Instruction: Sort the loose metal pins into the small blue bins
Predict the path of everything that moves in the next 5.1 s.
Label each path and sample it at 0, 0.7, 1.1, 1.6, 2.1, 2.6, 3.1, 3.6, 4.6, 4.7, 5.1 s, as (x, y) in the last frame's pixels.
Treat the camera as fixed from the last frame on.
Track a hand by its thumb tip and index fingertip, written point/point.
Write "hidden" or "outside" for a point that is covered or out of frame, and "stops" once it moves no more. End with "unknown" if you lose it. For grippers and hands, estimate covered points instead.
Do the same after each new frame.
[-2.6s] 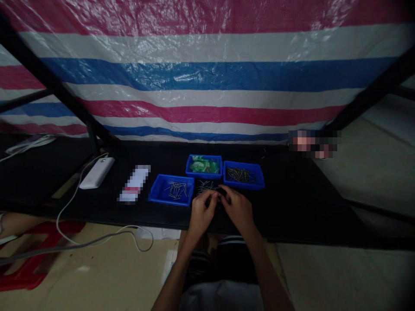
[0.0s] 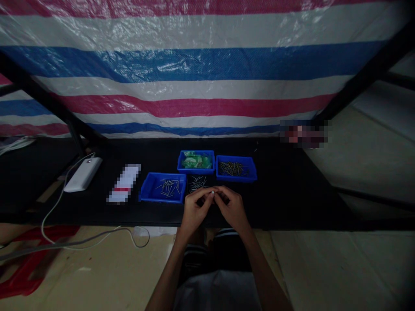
thin metal pin: (213, 193) (213, 193) (213, 193) (214, 193) (214, 192) (190, 179) hidden hidden hidden hidden hidden
left hand: (214, 194)/(218, 189) (214, 194)/(218, 191) (214, 194)/(219, 190) (214, 194)/(219, 189) (213, 195)/(218, 189) (208, 193)/(212, 192) (208, 188)/(214, 188) (207, 188)/(213, 187) (216, 195)/(217, 193) stops
right hand: (214, 193)/(210, 191) (214, 194)/(210, 191) (214, 194)/(211, 192) (214, 193)/(211, 191) (214, 193)/(211, 192) (194, 185)/(193, 184) (217, 191)/(213, 189) (215, 200)/(214, 201) (216, 197)/(214, 194) stops

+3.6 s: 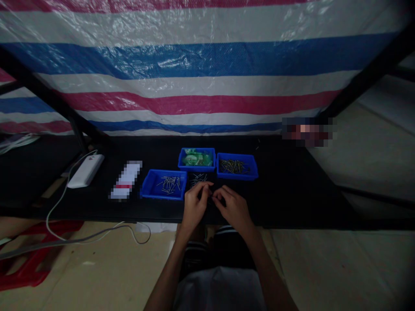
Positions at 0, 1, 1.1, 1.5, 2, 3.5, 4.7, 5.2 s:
left hand: (208, 186)/(214, 185) (216, 193)/(218, 190) (217, 193)/(218, 191) stops

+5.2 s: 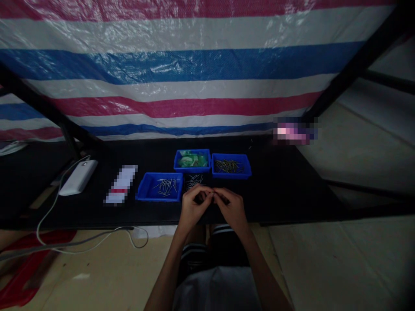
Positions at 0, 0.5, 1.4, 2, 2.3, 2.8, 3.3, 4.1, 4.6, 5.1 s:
thin metal pin: (213, 193) (226, 168) hidden hidden hidden hidden hidden hidden hidden hidden
right hand: (215, 194)/(210, 192) (228, 168)/(225, 173) (212, 189)/(211, 190) (216, 187)/(216, 189) (213, 191)/(213, 190) (212, 192)/(211, 192) stops

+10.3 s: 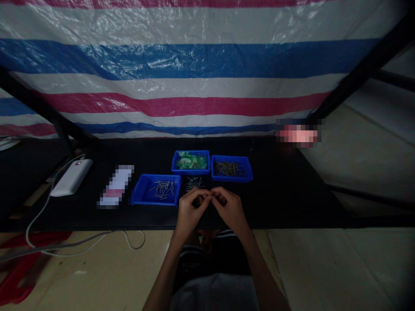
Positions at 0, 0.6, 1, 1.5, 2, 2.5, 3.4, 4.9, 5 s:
thin metal pin: (211, 194) (211, 194) (210, 194) (180, 181) hidden hidden hidden hidden hidden
left hand: (210, 196)/(212, 196) (209, 196)/(211, 195) (209, 194)/(209, 193) (203, 195)/(205, 191) (202, 190)/(207, 193) (205, 193)/(209, 197) (211, 197)/(210, 197) stops
right hand: (212, 196)/(210, 195) (212, 196)/(209, 196) (212, 195)/(210, 196) (187, 183)/(186, 184) (214, 196)/(212, 192) (210, 197)/(210, 199) (214, 198)/(213, 200) (213, 200)/(208, 197) (213, 200)/(208, 197)

